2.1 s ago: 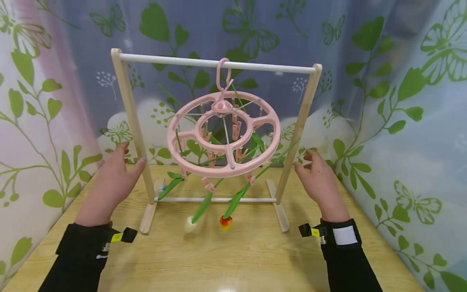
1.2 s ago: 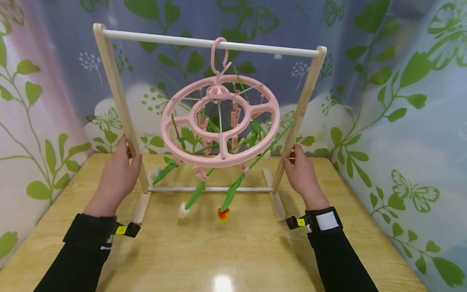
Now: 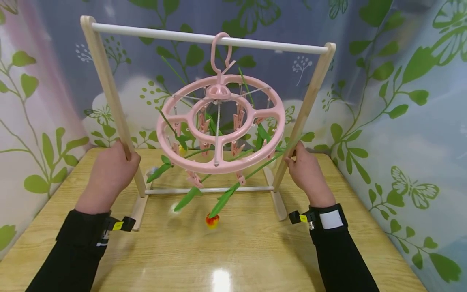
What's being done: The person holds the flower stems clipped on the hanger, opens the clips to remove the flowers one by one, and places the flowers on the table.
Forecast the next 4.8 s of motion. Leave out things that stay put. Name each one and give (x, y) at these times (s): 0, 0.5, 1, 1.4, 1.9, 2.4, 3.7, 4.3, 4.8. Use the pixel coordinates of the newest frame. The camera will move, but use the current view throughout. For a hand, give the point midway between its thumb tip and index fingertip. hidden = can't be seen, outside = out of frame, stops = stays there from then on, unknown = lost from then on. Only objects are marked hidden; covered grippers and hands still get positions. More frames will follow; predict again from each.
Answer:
red-yellow tulip: (236, 185) (236, 185) (236, 185) (236, 185) (236, 185) (236, 185) (212, 186) stops
left hand: (137, 154) (139, 152) (140, 151) (142, 151) (198, 186) (237, 187) (217, 177) stops
right hand: (285, 153) (285, 152) (290, 148) (311, 130) (293, 146) (255, 165) (228, 164) stops

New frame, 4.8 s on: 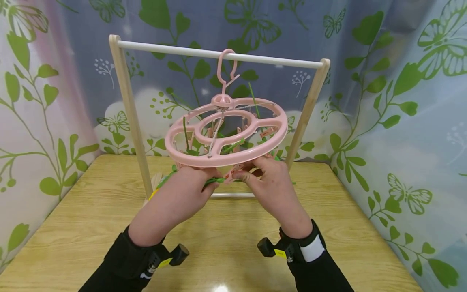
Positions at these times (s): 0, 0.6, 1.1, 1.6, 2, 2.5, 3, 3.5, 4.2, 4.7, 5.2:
red-yellow tulip: (220, 180) (221, 182) (221, 188) (223, 194) (222, 191) (216, 185) (209, 182) (204, 174) (205, 175) stops
left hand: (222, 181) (221, 184) (219, 188) (218, 195) (217, 194) (211, 190) (202, 186) (194, 176) (193, 178) stops
right hand: (234, 167) (235, 167) (238, 168) (239, 168) (239, 171) (247, 184) (255, 182) (253, 177) (250, 174) stops

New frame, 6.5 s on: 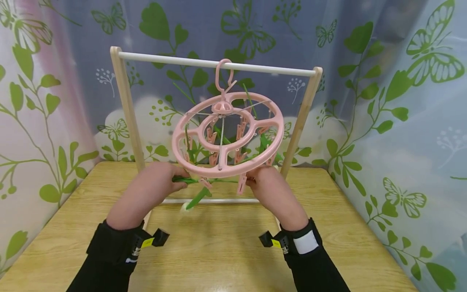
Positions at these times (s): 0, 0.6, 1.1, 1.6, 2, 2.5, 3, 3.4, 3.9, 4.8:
red-yellow tulip: (203, 180) (198, 176) (194, 176) (195, 177) (196, 178) (200, 187) (205, 188) (205, 188) (206, 189) (206, 197)
left hand: (192, 183) (188, 179) (186, 177) (188, 178) (189, 182) (189, 194) (190, 194) (190, 193) (190, 194) (191, 199)
right hand: (243, 179) (244, 170) (243, 168) (245, 169) (245, 172) (243, 179) (242, 183) (242, 184) (241, 186) (239, 193)

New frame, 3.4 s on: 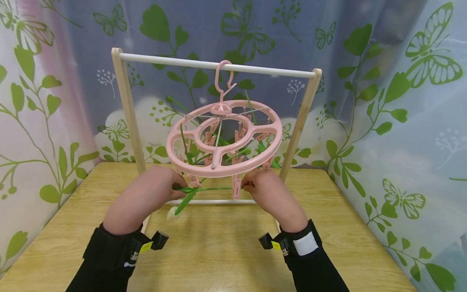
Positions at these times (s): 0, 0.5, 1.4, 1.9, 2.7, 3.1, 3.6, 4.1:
red-yellow tulip: (205, 189) (206, 189) (206, 198) (205, 205) (202, 210) (201, 214) (202, 216) (202, 218)
left hand: (190, 194) (190, 194) (191, 200) (191, 204) (188, 210) (189, 213) stops
right hand: (242, 185) (241, 187) (239, 194) (241, 201) (239, 207) (237, 207) (237, 209) (237, 213)

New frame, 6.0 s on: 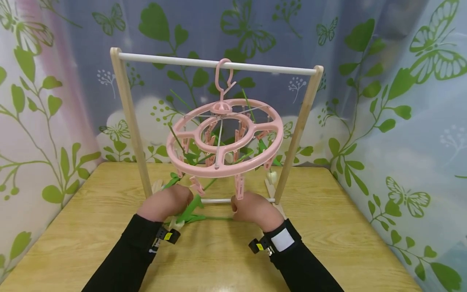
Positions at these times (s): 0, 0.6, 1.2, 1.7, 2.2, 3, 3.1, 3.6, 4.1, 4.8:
pink round clip hanger: (225, 135) (225, 135) (225, 135) (225, 134) (224, 133) (221, 128) (220, 127) (217, 127) (216, 129) (215, 131)
left hand: (188, 204) (187, 199) (180, 198) (199, 207) (214, 184) (200, 168) (200, 168) (206, 173) (211, 177) (221, 180)
right hand: (235, 212) (222, 230) (233, 195) (235, 173) (233, 168) (244, 161) (245, 160) (245, 161) (229, 173) (231, 170)

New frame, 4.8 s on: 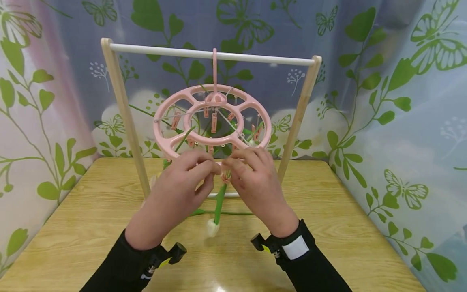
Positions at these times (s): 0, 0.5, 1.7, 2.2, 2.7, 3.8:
pink round clip hanger: (212, 125) (212, 126) (212, 125) (211, 125) (204, 127) (202, 128)
white tulip: (223, 191) (223, 191) (214, 184) (201, 188) (183, 180) (187, 180)
left hand: (218, 174) (221, 204) (202, 194) (195, 198) (182, 194) (192, 184)

